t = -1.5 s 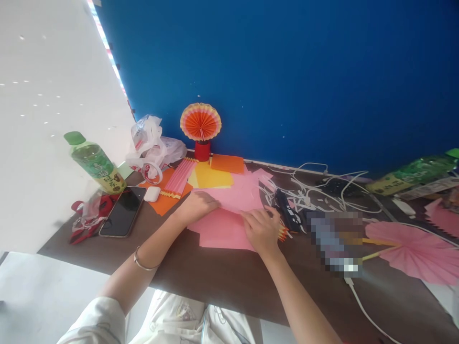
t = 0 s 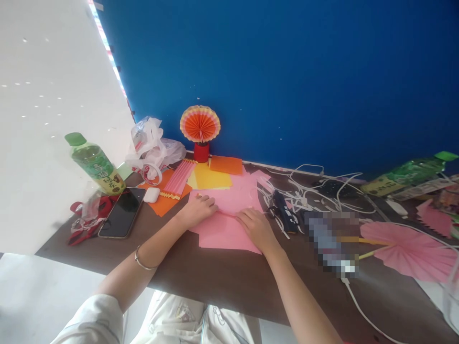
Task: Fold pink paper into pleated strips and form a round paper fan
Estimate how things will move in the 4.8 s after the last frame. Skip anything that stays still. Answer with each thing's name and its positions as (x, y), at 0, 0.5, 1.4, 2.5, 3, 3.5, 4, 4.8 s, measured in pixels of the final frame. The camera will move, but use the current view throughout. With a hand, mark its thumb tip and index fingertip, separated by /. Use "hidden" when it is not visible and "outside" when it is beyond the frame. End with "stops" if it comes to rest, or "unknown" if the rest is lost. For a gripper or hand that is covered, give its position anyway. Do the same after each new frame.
left hand: (208, 208)/(209, 210) (203, 207)/(202, 210) (198, 201)/(199, 202) (199, 198)/(192, 201) (201, 203)/(207, 206) (214, 219)/(216, 203) stops
right hand: (238, 217)/(235, 218) (245, 216)/(242, 218) (249, 211)/(246, 214) (245, 209)/(248, 210) (245, 208)/(246, 212) (247, 209)/(247, 211) (221, 220)/(223, 204) (222, 222)/(223, 205)

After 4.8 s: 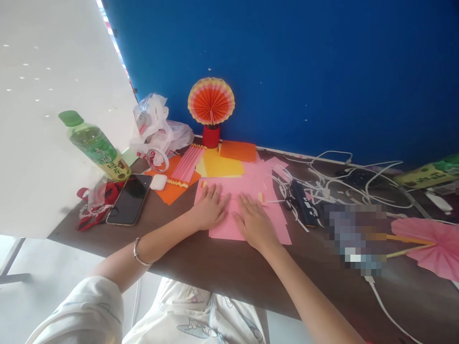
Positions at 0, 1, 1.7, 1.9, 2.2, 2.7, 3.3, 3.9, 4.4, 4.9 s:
left hand: (226, 211)/(229, 194) (227, 211)/(231, 194) (225, 209)/(231, 194) (225, 207)/(230, 194) (223, 206)/(230, 193) (212, 192)/(215, 188) (212, 189)/(215, 190) (215, 192)/(215, 191) (213, 194)/(213, 187) (212, 193)/(212, 189)
right hand: (234, 212)/(235, 195) (241, 214)/(246, 199) (279, 205)/(273, 197) (290, 208)/(280, 207) (261, 205)/(254, 200) (264, 205)/(252, 203) (263, 201)/(257, 196) (264, 202)/(263, 200) stops

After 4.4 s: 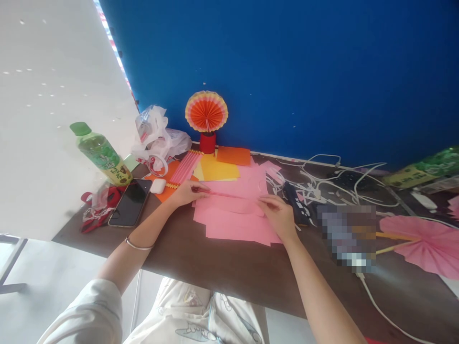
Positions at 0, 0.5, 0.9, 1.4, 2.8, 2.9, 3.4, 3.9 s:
left hand: (210, 196)/(210, 190) (209, 195)/(209, 192) (209, 194)/(209, 191) (207, 194)/(208, 194) (201, 200)/(203, 200) (200, 201)/(203, 202) (204, 207)/(207, 199) (214, 200)/(210, 197)
right hand: (259, 202)/(258, 200) (259, 201)/(258, 200) (260, 200)/(259, 201) (256, 205)/(256, 207) (261, 211)/(252, 214) (260, 213)/(252, 215) (253, 206)/(255, 208) (257, 206)/(256, 206)

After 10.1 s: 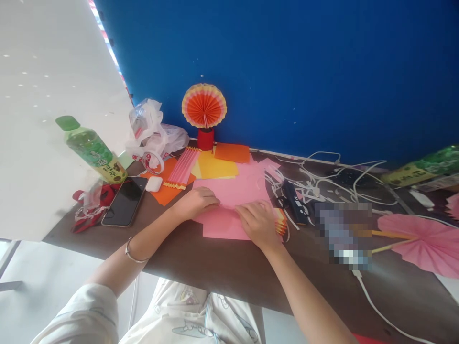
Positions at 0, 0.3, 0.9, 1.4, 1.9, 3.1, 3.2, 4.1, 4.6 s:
left hand: (220, 205)/(219, 204) (220, 205)/(220, 205) (219, 204)/(222, 202) (213, 198)/(215, 198) (215, 199)/(222, 202) (221, 203)/(223, 204) (219, 202)/(222, 202) (208, 200)/(209, 201) (208, 204)/(219, 201)
right hand: (241, 210)/(235, 210) (239, 210)/(235, 210) (241, 209)/(234, 209) (245, 209)/(241, 207) (238, 210)/(238, 210) (239, 210)/(237, 210) (241, 209)/(239, 209) (243, 209)/(238, 203) (235, 210)/(225, 205)

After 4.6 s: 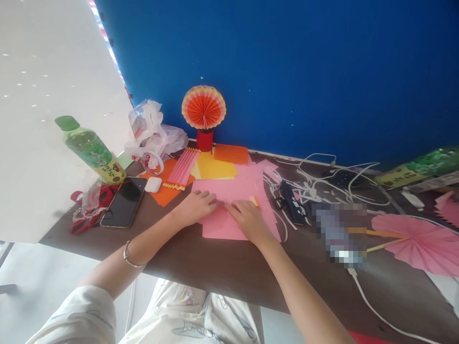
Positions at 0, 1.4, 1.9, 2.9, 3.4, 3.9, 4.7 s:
left hand: (208, 205)/(219, 201) (199, 202)/(199, 206) (198, 198)/(200, 203) (201, 198)/(196, 199) (201, 203)/(200, 207) (204, 197)/(205, 200) (224, 211)/(222, 205)
right hand: (234, 211)/(225, 206) (243, 212)/(240, 213) (249, 208)/(247, 210) (252, 207)/(253, 207) (250, 204)/(243, 208) (239, 207)/(233, 206) (235, 209)/(232, 214)

